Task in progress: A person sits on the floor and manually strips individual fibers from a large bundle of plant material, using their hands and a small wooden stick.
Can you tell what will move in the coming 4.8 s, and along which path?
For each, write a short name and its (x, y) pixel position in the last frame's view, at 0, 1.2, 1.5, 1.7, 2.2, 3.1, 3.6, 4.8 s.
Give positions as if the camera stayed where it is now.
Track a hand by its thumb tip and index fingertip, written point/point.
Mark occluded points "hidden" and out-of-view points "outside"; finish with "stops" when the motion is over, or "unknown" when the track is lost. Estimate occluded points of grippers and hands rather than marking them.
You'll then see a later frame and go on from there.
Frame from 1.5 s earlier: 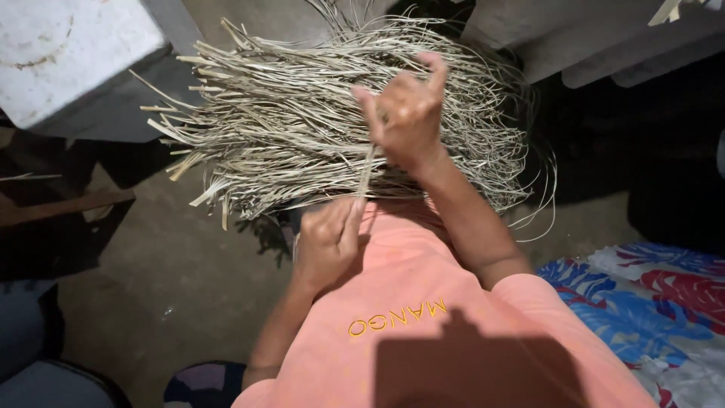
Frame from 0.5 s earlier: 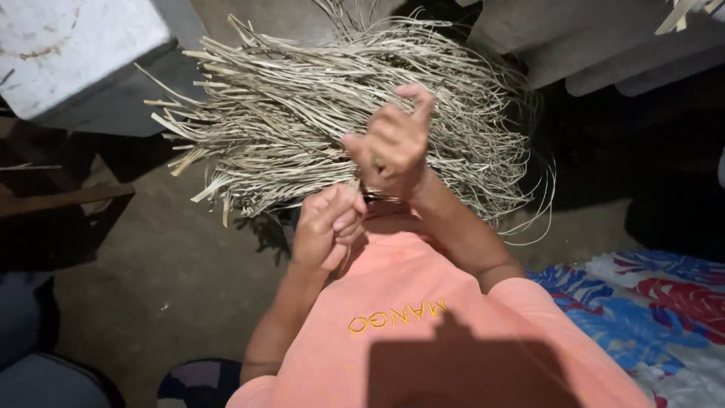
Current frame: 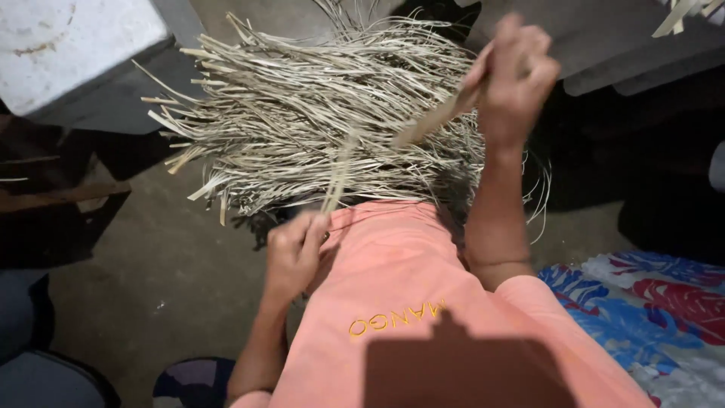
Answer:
flat wooden stick: (447, 111) (392, 142) (399, 147) (417, 118) (375, 200) (466, 136) (389, 193) (385, 166)
small bunch of dried fiber strips: (338, 179) (347, 152) (367, 172) (378, 168) (348, 154) (164, 196) hidden hidden
left hand: (321, 224)/(328, 227) (333, 175)/(345, 185) (352, 191)/(366, 207) (344, 217)/(349, 238) (340, 187)/(344, 196) (158, 240)/(164, 238) (263, 126)/(277, 107) (309, 166)/(314, 159)
right hand: (507, 28)/(478, 66) (388, 154)/(356, 147) (371, 114)/(383, 143) (414, 75)/(412, 110) (370, 189)/(342, 179) (545, 63)/(502, 104) (376, 141)/(376, 175) (348, 147)/(348, 160)

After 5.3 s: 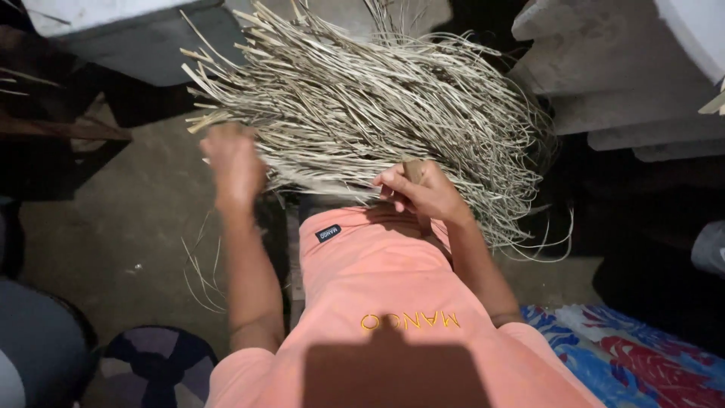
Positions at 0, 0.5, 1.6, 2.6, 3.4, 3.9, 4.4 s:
flat wooden stick: (418, 193) (412, 180) (390, 179) (389, 167) (391, 172) (386, 176) (383, 182)
small bunch of dried fiber strips: (334, 187) (379, 164) (344, 134) (389, 118) (380, 115) (375, 114) (385, 115)
left hand: (247, 153)/(254, 143) (289, 118)/(296, 105) (300, 150)/(305, 141) (350, 173)/(349, 163) (353, 173)/(354, 167) (340, 165)/(346, 177) (347, 163)/(353, 173)
right hand: (383, 172)/(383, 192) (392, 169)/(384, 173) (357, 149)/(350, 154) (359, 149)/(360, 146) (354, 158)/(354, 143) (356, 163)/(355, 143) (352, 165)/(352, 148)

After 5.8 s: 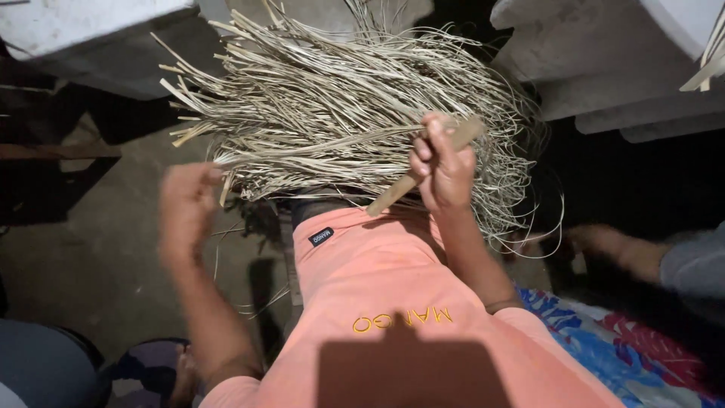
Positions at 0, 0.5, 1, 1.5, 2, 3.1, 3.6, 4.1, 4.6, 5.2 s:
flat wooden stick: (426, 167) (617, 219) (524, 212) (464, 208) (494, 151) (417, 110) (428, 95) (401, 113) (401, 123) (384, 122)
small bunch of dried fiber strips: (334, 145) (379, 164) (390, 147) (462, 138) (406, 121) (368, 102) (381, 120) (363, 112) (371, 126) (371, 134)
left hand: (213, 181)/(217, 173) (63, 192)/(63, 188) (166, 154)/(167, 144) (268, 153)/(281, 150) (321, 126)/(321, 125) (353, 116)/(345, 132) (337, 135)/(338, 135) (352, 125)/(346, 138) (368, 147)/(359, 158) (372, 155)/(365, 161)
right hand: (435, 122)/(428, 119) (668, 184)/(676, 180) unknown

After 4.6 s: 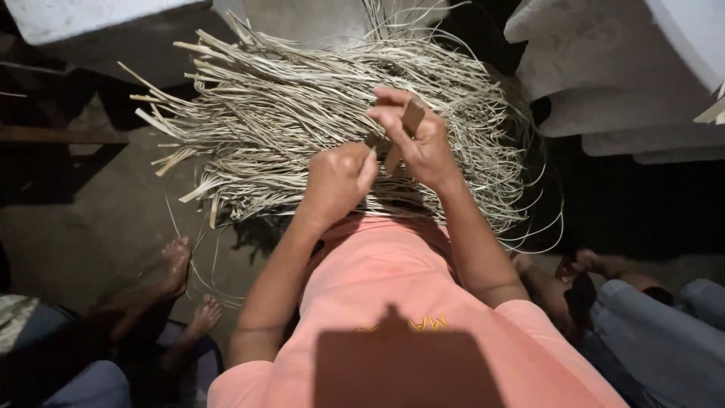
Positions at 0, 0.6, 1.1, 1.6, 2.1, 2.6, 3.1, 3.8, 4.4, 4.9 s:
flat wooden stick: (403, 136) (387, 134) (443, 105) (407, 145) (498, 92) (403, 158) (503, 95) (390, 175) (389, 152) (404, 134)
small bunch of dried fiber strips: (374, 138) (374, 146) (413, 164) (385, 169) (433, 163) (392, 167) (419, 161) (380, 169) (380, 144) (385, 157)
left hand: (370, 158)/(362, 169) (374, 166)/(368, 171) (394, 211)/(395, 213) (378, 183)/(372, 189) (381, 234)/(377, 240) (393, 179)/(380, 192) (354, 223)/(347, 240) (372, 187)/(363, 194) (377, 176)/(371, 188) (385, 190)/(383, 209)
right hand: (382, 117)/(367, 120) (366, 124)/(388, 143) (435, 67)/(432, 94) (387, 142)/(389, 122) (492, 58)/(515, 70) (376, 144)/(391, 156) (502, 59)/(511, 81) (369, 149)/(390, 173) (364, 134)/(383, 156) (385, 95)/(394, 129)

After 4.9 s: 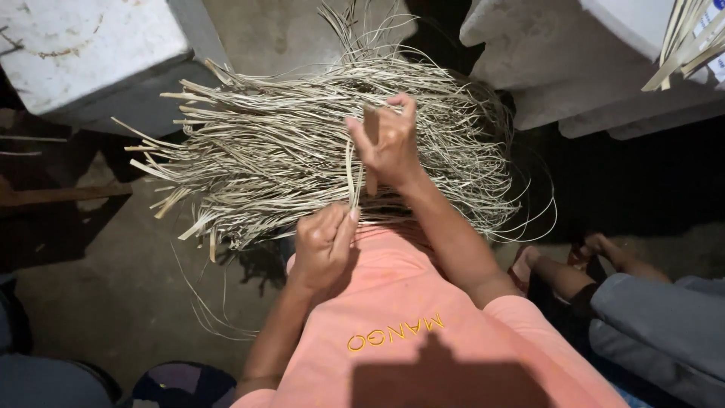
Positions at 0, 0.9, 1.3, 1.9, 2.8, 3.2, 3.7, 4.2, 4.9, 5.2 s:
flat wooden stick: (372, 150) (345, 176) (420, 105) (342, 189) (359, 205) (396, 131) (373, 203) (434, 88) (379, 196) (420, 120)
small bunch of dried fiber strips: (353, 176) (335, 175) (361, 174) (335, 191) (362, 165) (358, 182) (364, 176) (373, 174) (366, 158) (381, 183)
left hand: (354, 208)/(357, 226) (338, 205)/(337, 211) (330, 257)/(332, 267) (336, 218)/(332, 240) (328, 207)/(326, 216) (342, 222)/(351, 233) (331, 212)/(335, 219) (336, 243)/(342, 252) (339, 206)/(348, 224) (356, 240)/(362, 263)
right hand: (346, 116)/(362, 146) (322, 161)/(331, 176) (404, 74)/(411, 90) (318, 186)/(338, 189) (326, 193)/(335, 193) (375, 107)/(387, 133) (362, 178)/(350, 187) (419, 60)/(422, 91) (346, 187)/(343, 199) (400, 102)/(404, 124)

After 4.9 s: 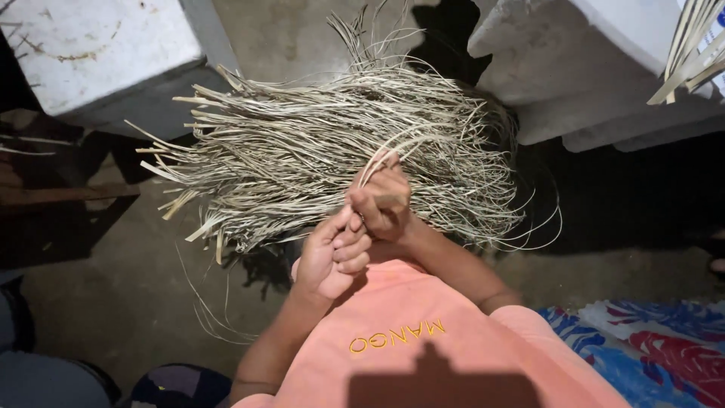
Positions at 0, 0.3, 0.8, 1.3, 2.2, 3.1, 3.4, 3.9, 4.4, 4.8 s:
flat wooden stick: (385, 202) (427, 130) (389, 205) (454, 128) (362, 192) (357, 191) (352, 199) stops
small bunch of dried fiber strips: (374, 164) (388, 189) (374, 160) (400, 182) (344, 190) (349, 198) (356, 198) (360, 193) stops
left hand: (346, 210)/(354, 228) (361, 244)/(367, 267) (348, 213)/(357, 231) (346, 265)/(345, 284) (332, 214)/(326, 226) (347, 228)/(338, 234) (351, 228)/(347, 228) (353, 231)/(345, 241) stops
right hand: (353, 192)/(350, 203) (408, 111)/(411, 133) (362, 185)/(355, 195) (443, 95)/(451, 111) (334, 172)/(342, 181) (336, 198)/(326, 190) (332, 199)/(354, 213) (336, 205)/(365, 216) (338, 208)/(353, 210) (334, 207)/(357, 213)

